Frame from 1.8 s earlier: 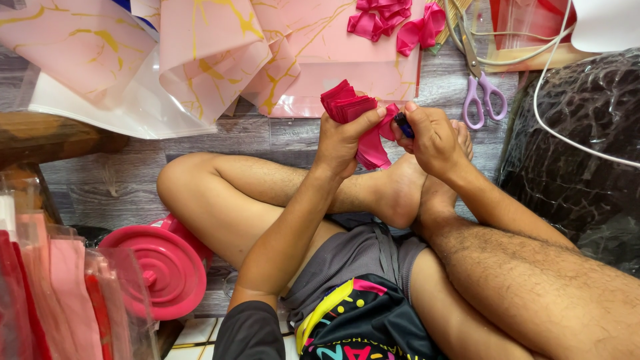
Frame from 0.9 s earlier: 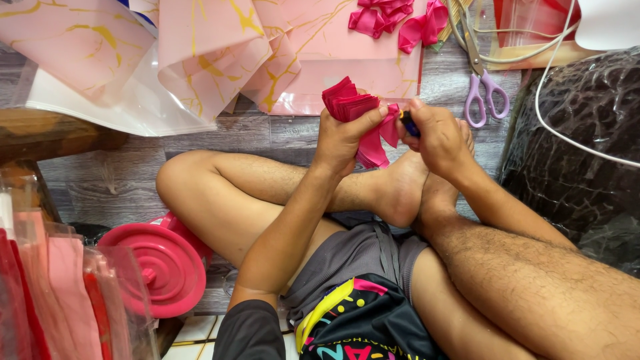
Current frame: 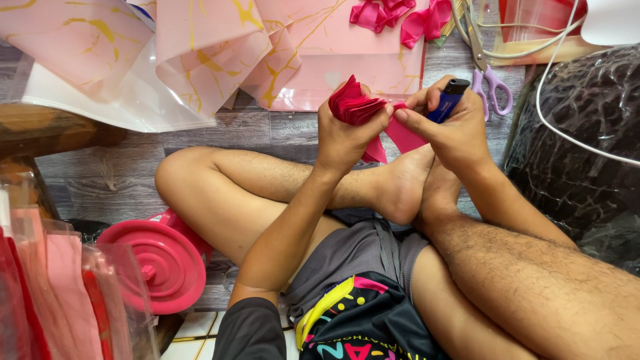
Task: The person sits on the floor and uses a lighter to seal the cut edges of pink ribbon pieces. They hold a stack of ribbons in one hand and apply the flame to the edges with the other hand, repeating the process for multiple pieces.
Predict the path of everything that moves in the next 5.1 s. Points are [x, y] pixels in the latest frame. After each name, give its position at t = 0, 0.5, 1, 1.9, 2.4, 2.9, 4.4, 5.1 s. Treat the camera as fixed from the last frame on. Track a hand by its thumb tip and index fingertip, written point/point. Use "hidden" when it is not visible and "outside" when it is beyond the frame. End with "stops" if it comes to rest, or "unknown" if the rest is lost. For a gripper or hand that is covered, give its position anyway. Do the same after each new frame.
stack of pink ribbon strips: [358, 111] [352, 108] [368, 121] stops
blue lighter: [446, 102] [446, 99] [450, 95] [450, 105] [449, 104] [443, 149] [456, 104] [461, 96]
pink ribbon piece: [403, 130] [397, 122] [399, 99] [394, 88] [391, 88] [392, 94] [406, 100] [400, 98]
left hand: [391, 110]/[374, 100] [386, 102]/[368, 92] [403, 109]/[390, 90] [396, 99]/[388, 83] [396, 108]/[381, 91] [392, 109]/[385, 96] [406, 120]/[393, 106] [397, 118]/[385, 102]
right hand: [397, 112]/[431, 107] [408, 113]/[430, 105] [406, 99]/[434, 101] [408, 103]/[434, 106] [403, 105]/[431, 104] [410, 116]/[427, 137] [404, 110]/[443, 106] [433, 94]/[445, 96]

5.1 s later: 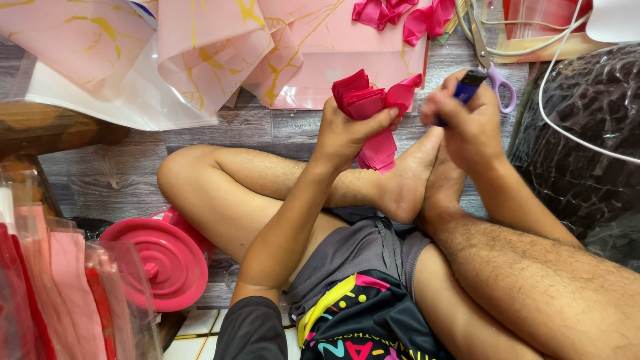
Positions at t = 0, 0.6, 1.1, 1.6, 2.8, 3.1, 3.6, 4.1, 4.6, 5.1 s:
stack of pink ribbon strips: [366, 115] [366, 132] [366, 133] [367, 133] [367, 122] [366, 123] [361, 119] [353, 112] [369, 122] [364, 118]
blue lighter: [463, 93] [418, 132] [417, 131] [417, 132] [458, 102] [463, 97] [467, 84] [453, 37] [447, 95] [448, 98]
pink ribbon piece: [402, 95] [402, 120] [406, 120] [406, 120] [411, 106] [404, 106] [415, 94] [416, 32] [400, 10] [400, 10]
left hand: [399, 115]/[387, 99] [401, 136]/[393, 121] [401, 140]/[392, 123] [401, 138]/[392, 122] [402, 121]/[398, 111] [399, 121]/[395, 110] [391, 112]/[386, 105] [364, 102]/[369, 97] [408, 121]/[394, 103] [394, 98]/[393, 92]
right hand: [435, 91]/[447, 93] [420, 116]/[416, 143] [423, 112]/[420, 148] [422, 112]/[417, 148] [407, 114]/[442, 109] [430, 95]/[447, 97] [426, 88]/[451, 86] [413, 42]/[435, 41] [407, 101]/[432, 100] [409, 110]/[435, 105]

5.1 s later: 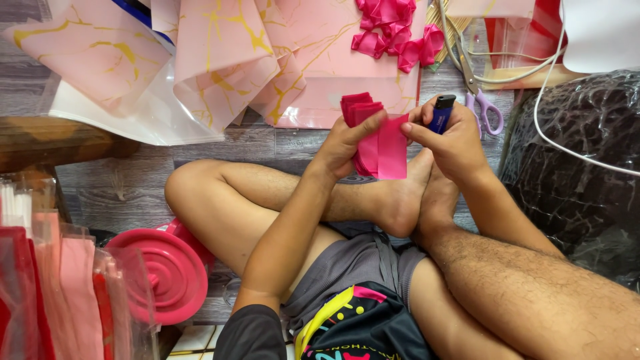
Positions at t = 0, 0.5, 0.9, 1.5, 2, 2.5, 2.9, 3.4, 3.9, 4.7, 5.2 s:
stack of pink ribbon strips: [364, 132] [370, 133] [372, 136] [369, 137] [367, 138] [366, 139] [367, 141] [355, 123] [362, 129] stops
blue lighter: [440, 115] [443, 113] [446, 111] [449, 121] [437, 160] [431, 171] [426, 183] [410, 150] [407, 140] stops
pink ribbon piece: [392, 147] [396, 152] [398, 154] [395, 158] [390, 163] [394, 166] [392, 171] [389, 127] [394, 131] stops
left hand: [391, 114]/[390, 109] [402, 134]/[391, 118] [405, 141]/[395, 122] [401, 143]/[392, 125] [398, 144]/[389, 128] [396, 141]/[388, 127] [394, 146]/[389, 132] [383, 115]/[367, 106] [390, 123]/[376, 112] stops
right hand: [404, 125]/[428, 121] [404, 121]/[425, 118] [407, 120]/[431, 117] [405, 130]/[432, 127] [407, 135]/[425, 158] [405, 144]/[424, 161] [405, 154]/[422, 170] [411, 124]/[392, 159] [409, 115]/[399, 153] [410, 115]/[398, 152] [415, 114]/[399, 151]

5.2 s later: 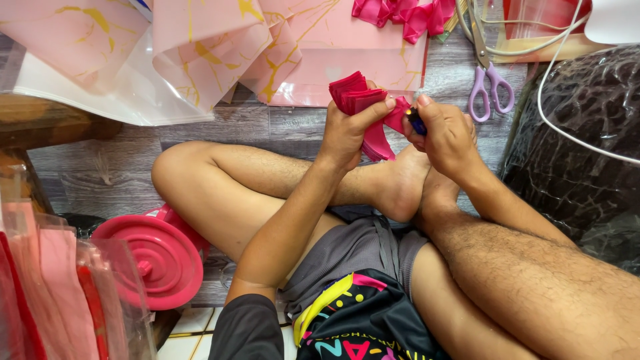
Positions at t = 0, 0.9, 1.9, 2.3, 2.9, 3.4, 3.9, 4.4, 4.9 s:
blue lighter: [416, 121] [452, 98] [441, 136] [458, 108] [471, 101] [454, 145] [461, 105] [455, 110] [456, 98]
pink ribbon piece: [397, 114] [407, 128] [387, 88] [395, 89] [398, 90] [403, 99] [405, 102] [408, 110] [416, 88]
left hand: [393, 105]/[378, 92] [401, 103]/[382, 93] [391, 91]/[382, 79] [397, 97]/[387, 87] [400, 103]/[385, 86] [405, 117]/[392, 97] [410, 119]/[395, 97] [402, 128]/[392, 115] [411, 121]/[399, 94]
right hand: [421, 93]/[403, 134] [403, 108]/[434, 101] [404, 115]/[426, 133] [410, 101]/[440, 117] [419, 97]/[450, 108] [414, 116]/[436, 139] [410, 109]/[444, 111] [409, 123]/[436, 114] [414, 110]/[447, 97]

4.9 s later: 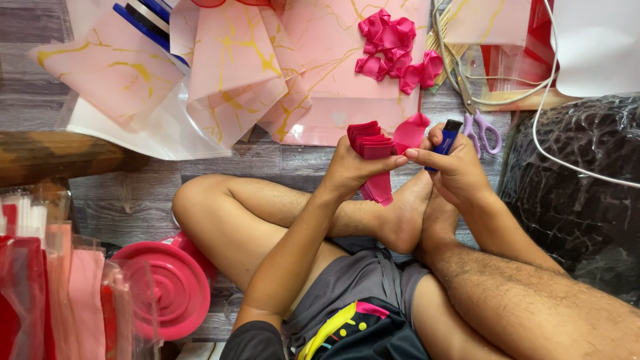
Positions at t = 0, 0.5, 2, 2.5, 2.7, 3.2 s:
stack of pink ribbon strips: [372, 157] [370, 156] [365, 154] [364, 147] stops
blue lighter: [445, 143] [438, 146] [413, 148] [410, 148] stops
pink ribbon piece: [410, 134] [406, 140] [393, 143] [398, 134] stops
left hand: [406, 162]/[395, 139] [401, 162]/[393, 140] [396, 160]/[387, 147] [396, 153]/[389, 138] stops
right hand: [409, 153]/[437, 141] [406, 157]/[429, 145] [416, 135]/[393, 144] [410, 131]/[415, 159] stops

